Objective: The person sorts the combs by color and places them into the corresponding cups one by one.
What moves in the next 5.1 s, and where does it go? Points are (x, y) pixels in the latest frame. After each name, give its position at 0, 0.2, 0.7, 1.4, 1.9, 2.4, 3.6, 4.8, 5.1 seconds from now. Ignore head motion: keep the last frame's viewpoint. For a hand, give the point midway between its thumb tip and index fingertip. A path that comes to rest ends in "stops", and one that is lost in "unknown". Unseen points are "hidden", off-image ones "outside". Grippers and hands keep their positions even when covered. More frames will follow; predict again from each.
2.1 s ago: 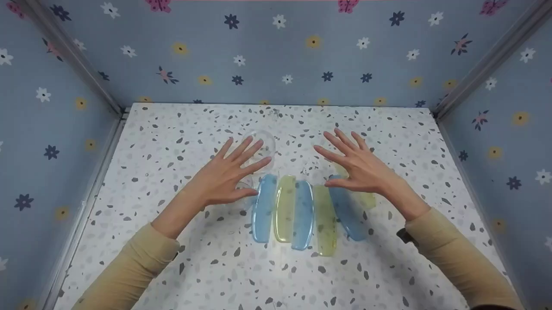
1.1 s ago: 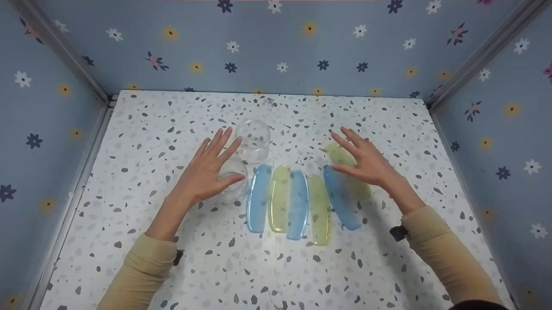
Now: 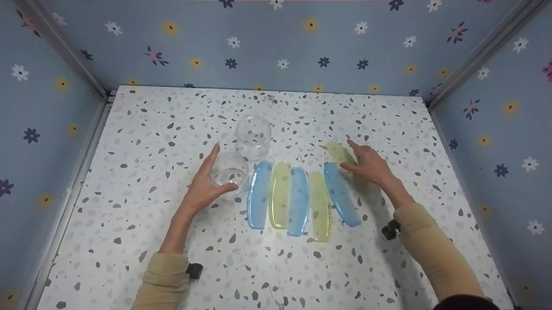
yellow-green comb: (348, 165) (348, 165) (345, 161) (342, 159) (339, 146) (325, 136) (271, 120) (247, 140) (246, 146)
clear plastic cup: (230, 175) (230, 175) (229, 173) (229, 174) (229, 173) (230, 172) (247, 171) stops
left hand: (223, 160) (224, 162) (223, 166) (222, 167) (223, 167) (225, 166) (241, 163) stops
right hand: (338, 149) (338, 152) (338, 155) (339, 153) (339, 140) (327, 127) (274, 113) (245, 136) (244, 142)

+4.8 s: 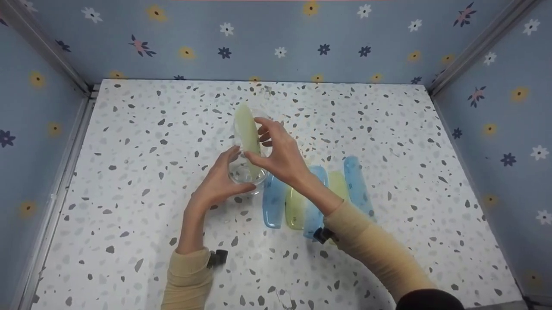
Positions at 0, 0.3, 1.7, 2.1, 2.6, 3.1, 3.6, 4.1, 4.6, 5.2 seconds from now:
yellow-green comb: (248, 138) (247, 143) (242, 153) stops
yellow-green comb: (339, 189) (339, 189) (339, 189) (339, 189) (339, 189) (336, 204) (336, 205) (337, 201) (339, 184) (322, 143)
right hand: (245, 132) (243, 139) (296, 151) (316, 162) (327, 177) (331, 184) (330, 190) (337, 180) (341, 163) (324, 124)

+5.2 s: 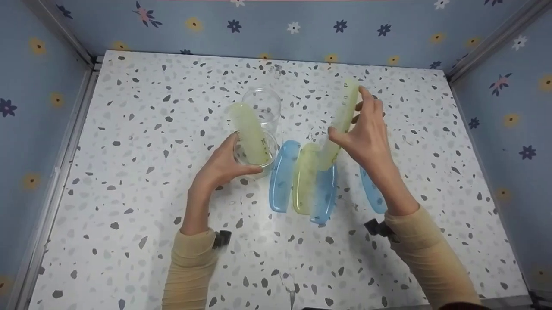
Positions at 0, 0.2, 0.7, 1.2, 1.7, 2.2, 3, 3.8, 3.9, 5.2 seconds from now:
yellow-green comb: (340, 123) (326, 111) (287, 98) (262, 112) (256, 129) stops
right hand: (339, 105) (326, 92) (284, 83) (256, 98) (255, 116) (274, 131) (291, 160) (299, 177) (299, 178) (297, 174)

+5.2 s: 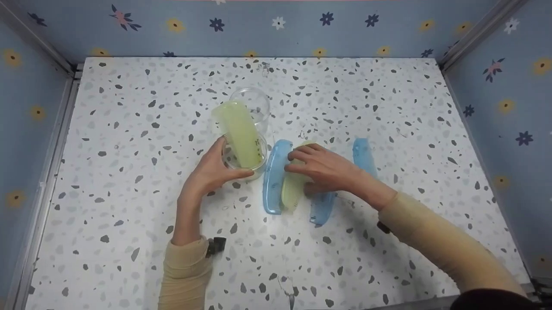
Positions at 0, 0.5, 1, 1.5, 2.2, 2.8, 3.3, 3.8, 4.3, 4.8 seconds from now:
yellow-green comb: (295, 178) (292, 171) (290, 144) (288, 108) (259, 105) (238, 131) (193, 124) stops
clear plastic cup: (245, 155) (245, 155) (245, 155) (245, 155) (244, 154) (244, 154) (247, 155) (244, 156) (229, 155) (217, 150)
right hand: (290, 174) (288, 163) (285, 139) (279, 108) (252, 104) (241, 114) (257, 116) (280, 120) (303, 122) (330, 129)

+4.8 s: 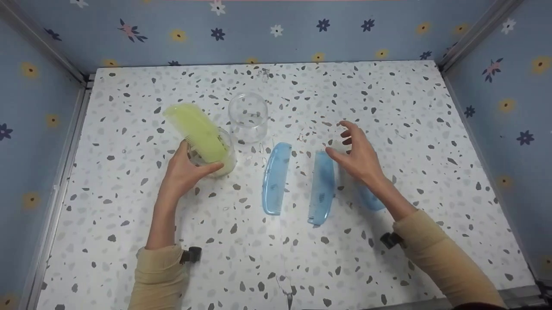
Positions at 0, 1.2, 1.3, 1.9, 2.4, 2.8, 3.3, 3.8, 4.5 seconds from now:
blue comb: (370, 196) (364, 174) (363, 174) (363, 174) (374, 160) (383, 143) (392, 125) (402, 108) (405, 90)
clear plastic cup: (212, 152) (199, 144) stops
left hand: (201, 146) (176, 131) (169, 128) (161, 108) (182, 95) (208, 94) (229, 97) (235, 100) (239, 105)
right hand: (327, 131) (357, 161) (356, 164) (357, 170) (369, 152) (379, 134) (388, 116) (395, 102) (394, 85)

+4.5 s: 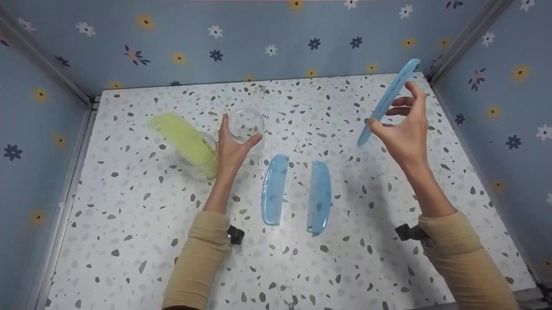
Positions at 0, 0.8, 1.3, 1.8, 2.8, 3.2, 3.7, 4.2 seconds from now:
blue comb: (388, 101) (357, 90) (325, 92) (296, 97) (259, 126) (255, 134) (258, 145) (262, 147)
clear plastic cup: (246, 130) (251, 134) (258, 143) (265, 150) (265, 156) (264, 156) (267, 154) (269, 156)
left hand: (237, 120) (243, 124) (250, 132) (257, 140) (259, 144) stops
right hand: (381, 97) (351, 88) (319, 91) (290, 96) (254, 124) (251, 133) (260, 135) (279, 141)

